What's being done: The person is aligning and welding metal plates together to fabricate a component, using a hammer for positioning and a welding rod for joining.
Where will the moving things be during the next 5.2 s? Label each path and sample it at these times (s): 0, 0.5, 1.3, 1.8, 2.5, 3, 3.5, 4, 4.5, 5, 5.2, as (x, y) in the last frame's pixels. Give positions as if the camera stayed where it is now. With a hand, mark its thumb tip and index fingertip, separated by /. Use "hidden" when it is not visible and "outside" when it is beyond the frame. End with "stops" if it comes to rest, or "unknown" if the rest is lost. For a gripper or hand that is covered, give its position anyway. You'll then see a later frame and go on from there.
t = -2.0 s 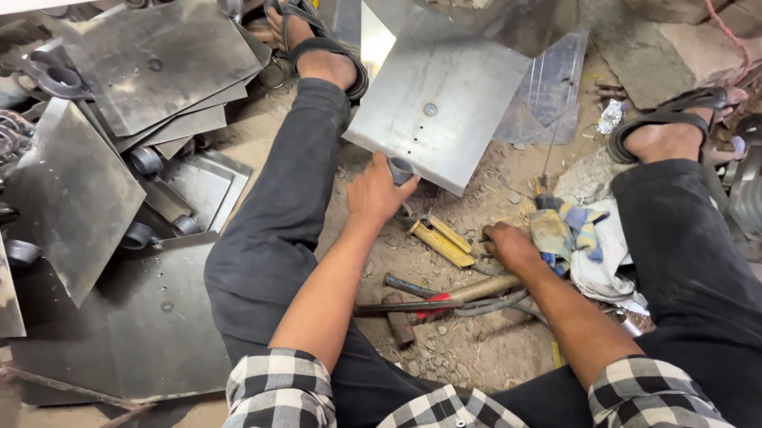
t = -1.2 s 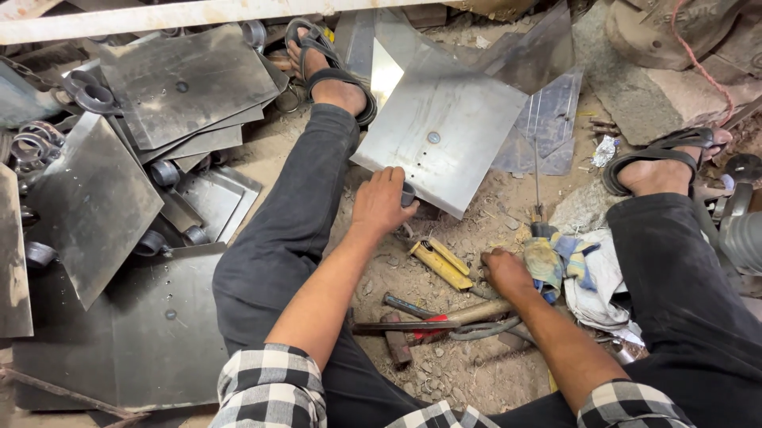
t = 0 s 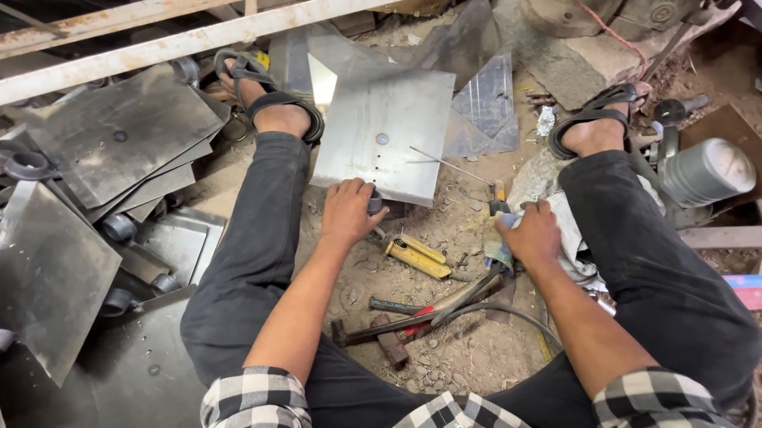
square steel blade with ring socket: (382, 139) (383, 139) (379, 143) (379, 155) (393, 119) (389, 125) (398, 134) (415, 143) (378, 141) (402, 142) (405, 145)
left hand: (385, 211)/(371, 189) (383, 211)/(371, 190) (373, 215)/(370, 196) (392, 212)/(377, 195) (404, 95)/(367, 99) (402, 99)/(370, 104) (413, 116)/(379, 114) (419, 160)/(384, 148) (395, 201)/(387, 188) stops
right hand: (498, 225)/(523, 209) (514, 224)/(524, 219) (505, 218)/(531, 196) (479, 210)/(476, 194) (420, 196)/(419, 189) (410, 150)/(408, 144) (412, 163)/(414, 162) (410, 189)/(404, 188) (462, 185)/(389, 195) (452, 182)/(398, 188) (451, 184)/(397, 196)

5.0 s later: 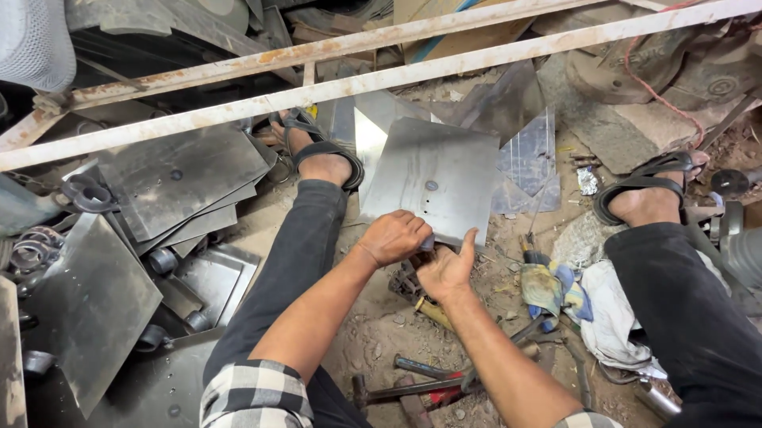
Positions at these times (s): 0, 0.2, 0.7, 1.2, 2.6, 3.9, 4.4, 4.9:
left hand: (419, 237)/(418, 231) (417, 237)/(417, 231) (427, 257)/(417, 231) (414, 232)/(394, 205) (405, 232)/(381, 220) (402, 235)/(380, 220) stops
right hand: (479, 227)/(423, 229) (478, 229)/(422, 236) (467, 264)/(456, 269) (494, 348)/(495, 337) (485, 319)/(476, 313) (402, 218)/(398, 200) (418, 223)/(417, 199) (511, 279)/(513, 268)

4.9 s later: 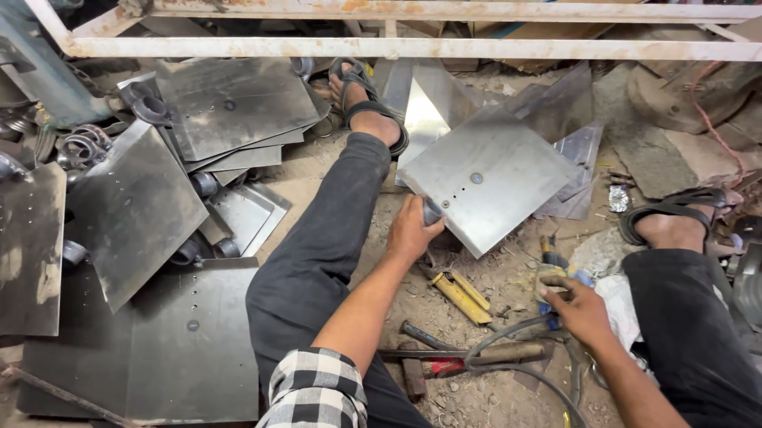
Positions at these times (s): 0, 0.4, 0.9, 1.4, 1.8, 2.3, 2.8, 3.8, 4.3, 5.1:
square steel blade with ring socket: (476, 178) (474, 176) (474, 180) (477, 181) (480, 184) (480, 184) (481, 186) (487, 198) (481, 187) (483, 183)
small metal washer: (446, 203) (446, 203) (444, 205) (446, 205) (448, 208) (447, 207) (446, 207) (490, 211) (486, 206) (486, 206)
right hand: (541, 290)/(544, 280) (492, 249)/(494, 239) (451, 213)/(453, 204) (457, 214)/(454, 199) (446, 212)/(452, 202) (450, 205)/(451, 194) (455, 211)/(448, 202) (493, 215)/(487, 203) (456, 301)/(456, 290) (428, 335)/(412, 319)

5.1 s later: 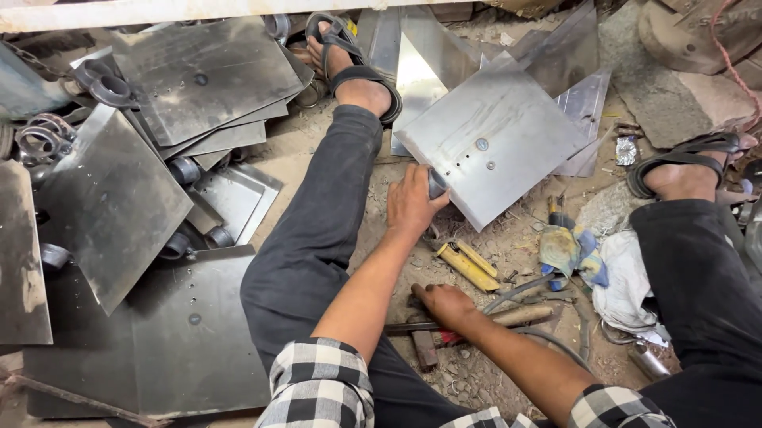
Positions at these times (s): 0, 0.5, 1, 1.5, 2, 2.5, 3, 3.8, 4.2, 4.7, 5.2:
steel chisel: (426, 304) (436, 299) (519, 173) (465, 140) (467, 139) (464, 129) (456, 135) (471, 217) (465, 204) (463, 177) (461, 183)
right hand: (433, 302)/(416, 288) (443, 308)/(424, 283) (515, 167)/(522, 144) (460, 134)/(477, 100) (468, 125)/(484, 94) (460, 126)/(470, 93) (455, 133)/(462, 93) (472, 227)/(469, 203) (468, 215)/(468, 190) (462, 191)/(464, 168) (462, 187)/(461, 174)

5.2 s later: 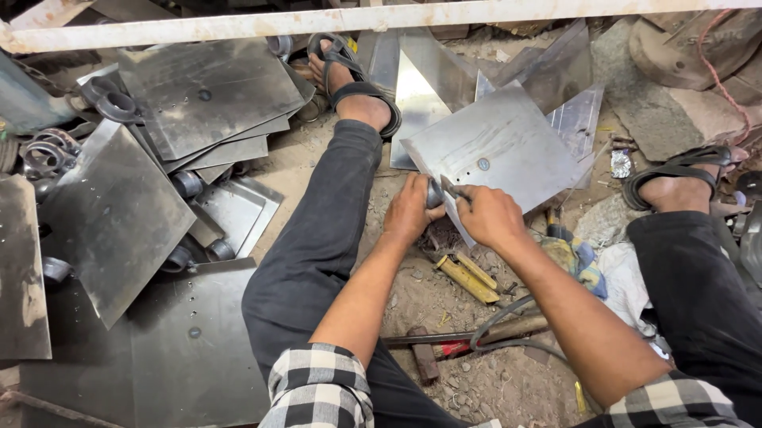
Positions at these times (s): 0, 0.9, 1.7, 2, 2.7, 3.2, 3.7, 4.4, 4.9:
square steel blade with ring socket: (483, 164) (481, 160) (480, 160) (478, 158) (476, 156) (472, 148) stops
steel chisel: (460, 194) (458, 192) (458, 166) stops
left hand: (444, 210)/(430, 180) (440, 208)/(424, 178) (438, 200)/(418, 175) (439, 197)/(416, 174) (445, 195)/(413, 168) (408, 363)/(344, 318) unknown
right hand: (461, 198)/(460, 185) (456, 195)/(459, 189) (467, 193)/(470, 166) (489, 238)/(494, 218) (482, 205)/(500, 192) (476, 204)/(492, 184) (477, 196)/(489, 180) stops

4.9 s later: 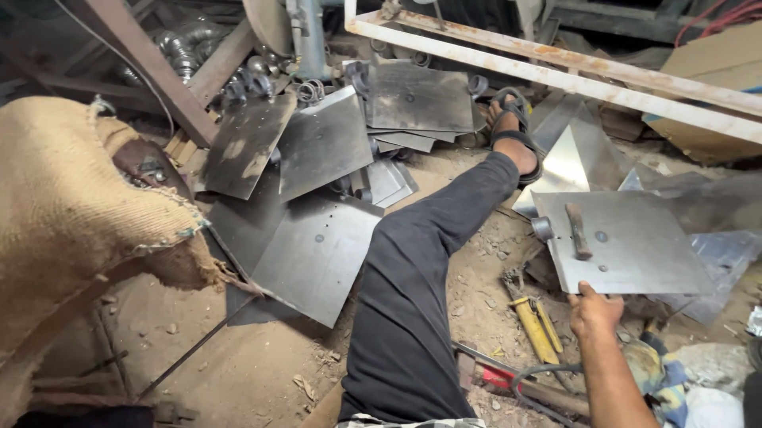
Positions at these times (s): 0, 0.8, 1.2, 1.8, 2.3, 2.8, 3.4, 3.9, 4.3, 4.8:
square steel blade with ring socket: (601, 237) (603, 241) (606, 243) (605, 246) (610, 251) (615, 247) (605, 246) stops
steel chisel: (577, 231) (577, 231) (577, 231) (577, 231) (577, 231) (577, 231) (591, 243) (573, 237) (568, 236) (566, 248)
left hand: (376, 198)/(337, 169) (391, 206)/(363, 152) (407, 228)/(387, 170) (540, 256)/(520, 170) (555, 281)/(537, 214) (554, 261)/(544, 238) (547, 264)/(535, 236) stops
right hand: (581, 283)/(601, 276) (583, 286)/(603, 281) (582, 289)/(603, 286) (582, 294)/(605, 291) (581, 298)/(605, 296) (610, 309)/(623, 314) (593, 252)/(600, 245) (575, 253)/(571, 247) stops

